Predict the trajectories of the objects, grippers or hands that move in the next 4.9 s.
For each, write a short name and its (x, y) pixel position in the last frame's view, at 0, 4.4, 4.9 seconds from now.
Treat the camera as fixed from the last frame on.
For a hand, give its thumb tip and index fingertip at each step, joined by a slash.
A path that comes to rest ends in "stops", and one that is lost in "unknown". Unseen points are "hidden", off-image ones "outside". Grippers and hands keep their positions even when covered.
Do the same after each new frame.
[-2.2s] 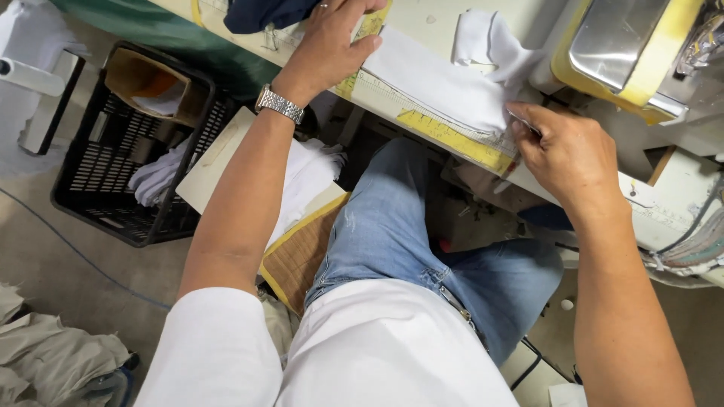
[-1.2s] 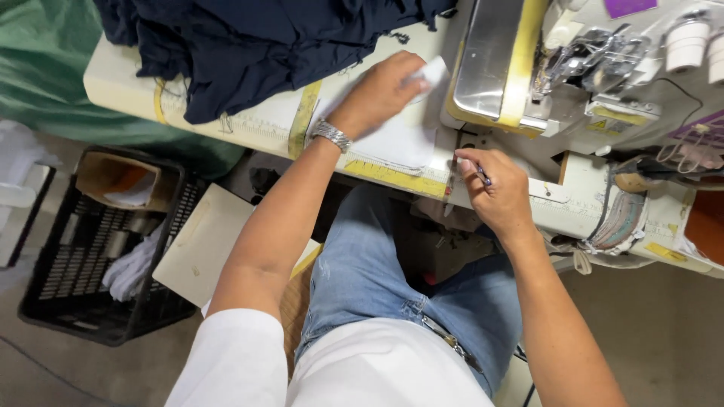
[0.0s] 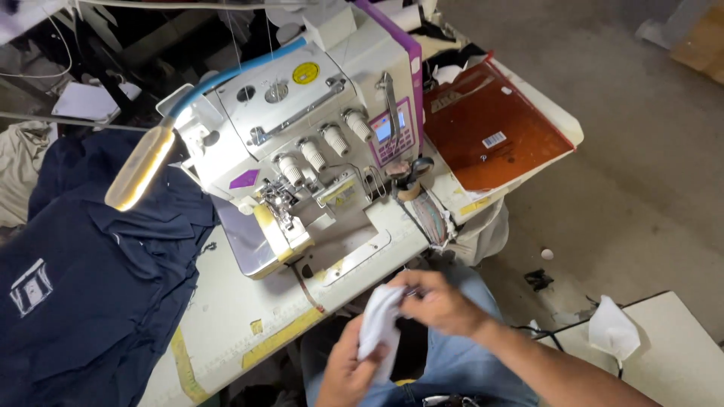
white ribbed collar band: (379, 326) hidden (461, 124)
navy T-shirt with chest logo: (96, 288) (259, 308) (242, 305)
left hand: (380, 348)/(371, 312) (239, 265)/(221, 222) unknown
right hand: (396, 300)/(382, 294) (343, 274)/(329, 264) (479, 153)/(471, 141)

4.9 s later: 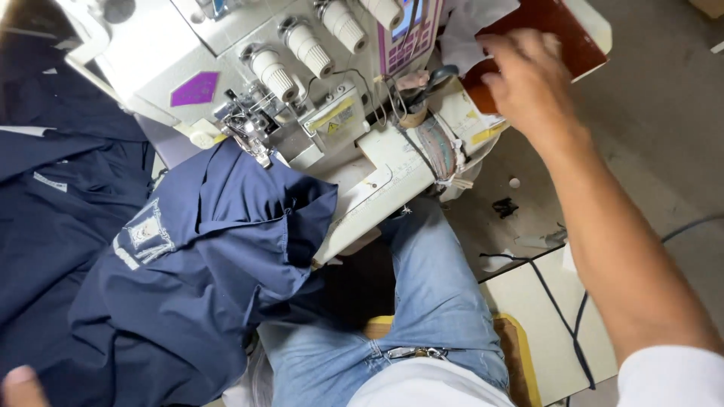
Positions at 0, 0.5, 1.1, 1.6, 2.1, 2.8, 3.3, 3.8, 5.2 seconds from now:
white ribbed collar band: (469, 28) (411, 130) (334, 265) (377, 272) (371, 317) (368, 305) (372, 344) (388, 327) (272, 231)

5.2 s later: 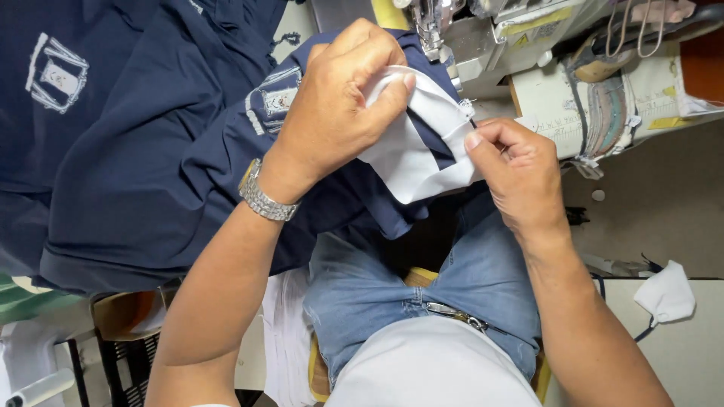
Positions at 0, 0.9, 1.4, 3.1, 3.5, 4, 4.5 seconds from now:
white ribbed collar band: (416, 136) (427, 147) (396, 107) hidden (422, 150) (420, 168) (350, 144)
navy T-shirt with chest logo: (255, 170) (271, 157) (246, 165) (252, 180) (266, 208) (297, 127) (233, 156)
left hand: (411, 77)/(400, 79) (409, 73)/(400, 64) outside (387, 127)/(398, 132) (427, 318)/(437, 313) (405, 318)/(358, 322) (302, 263)/(263, 266)
right hand: (468, 137)/(464, 147) (472, 151)/(459, 119) (449, 97)/(455, 66) unknown

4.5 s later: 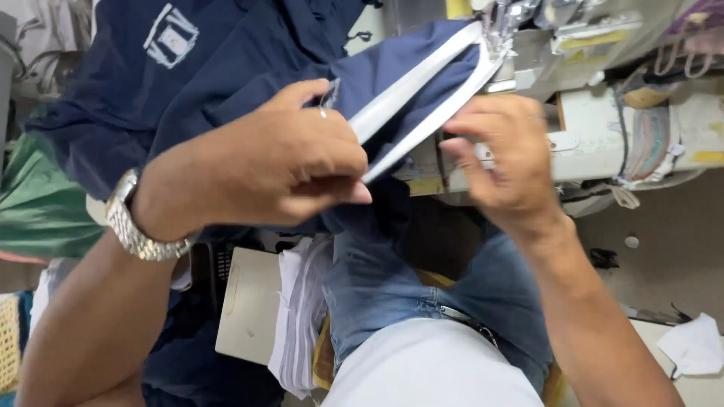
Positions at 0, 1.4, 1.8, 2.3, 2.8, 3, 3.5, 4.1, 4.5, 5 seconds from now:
white ribbed collar band: (421, 107) (432, 123) (477, 92) (465, 57) (442, 37) (455, 67) (468, 54) (446, 45) (493, 76) (452, 105)
navy T-shirt with chest logo: (317, 113) (314, 128) (327, 160) (339, 149) (333, 117) (339, 124) (360, 116) (328, 133) (338, 174) (356, 101)
left hand: (362, 201)/(330, 199) (383, 217)/(355, 212) (438, 132)/(414, 122) (444, 68)/(425, 76) (472, 132)/(458, 120) (480, 160)/(480, 154) (507, 136)/(485, 147) (372, 10)/(374, 24) (439, 128)/(423, 127) (395, 229)/(388, 211)
right hand: (441, 141)/(443, 137) (453, 127)/(465, 123) (488, 163)/(480, 167) (486, 128)/(483, 135) (486, 113)/(477, 121) (503, 137)/(501, 115) (510, 107)/(491, 71) (489, 211)/(471, 183) (423, 207)/(423, 191) (420, 165)/(421, 154)

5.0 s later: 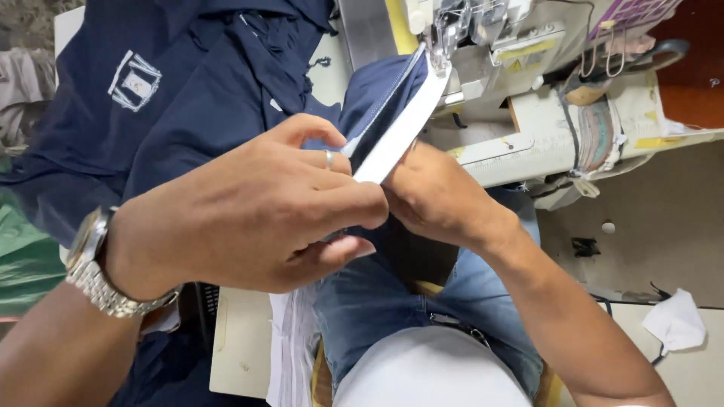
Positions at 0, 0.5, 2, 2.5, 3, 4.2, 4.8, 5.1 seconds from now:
white ribbed collar band: (402, 124) (417, 132) (386, 125) (392, 141) (419, 101) (411, 56) (394, 68) (402, 60)
navy T-shirt with chest logo: (311, 130) (300, 155) (271, 153) (265, 155) (320, 166) (309, 144) (302, 130) (286, 134)
left hand: (360, 249)/(349, 233) (390, 266)/(370, 270) (324, 207)/(344, 206) (357, 247)/(370, 249) (332, 105)/(305, 113) (368, 70)/(357, 85) (309, 133)/(312, 101) (405, 163)/(403, 92)
right hand: (383, 182)/(383, 171) (433, 156)/(436, 151) (415, 135)/(414, 131) (412, 153)/(420, 147) (456, 176)/(460, 184) (462, 150)/(453, 154) (449, 152)/(446, 160) (446, 152)/(444, 153)

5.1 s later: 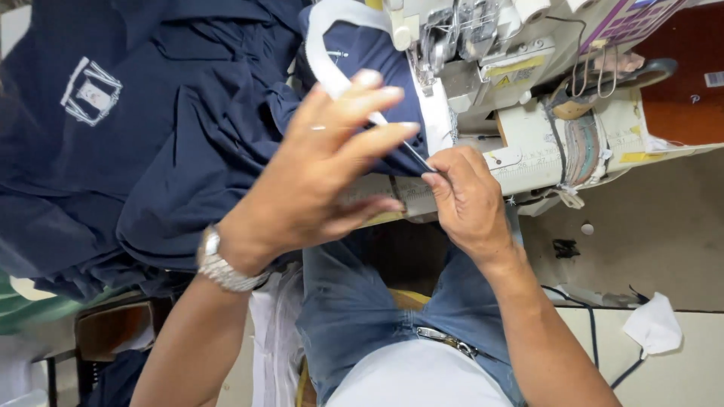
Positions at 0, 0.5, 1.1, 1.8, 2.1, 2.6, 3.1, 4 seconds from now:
white ribbed collar band: (385, 74) (386, 73) (377, 68) (364, 62) (360, 62) (363, 69) (360, 65) (308, 11)
navy T-shirt with chest logo: (260, 153) (268, 156) (260, 162) (253, 163) (251, 165) (250, 163) (253, 167) (234, 164)
left hand: (390, 186)/(387, 113) (383, 135)/(416, 111) (416, 127)/(434, 127) (417, 124)/(435, 108) (408, 122)/(433, 100) (389, 156)/(404, 130) (406, 127)/(434, 98) (371, 63)/(390, 46)
right hand: (432, 172)/(430, 172) (440, 178)/(439, 177) (439, 183)/(437, 176) (438, 165)/(435, 161) (438, 166)/(437, 161) (437, 165)/(435, 162) (438, 166)/(435, 163) (423, 144)/(421, 144)

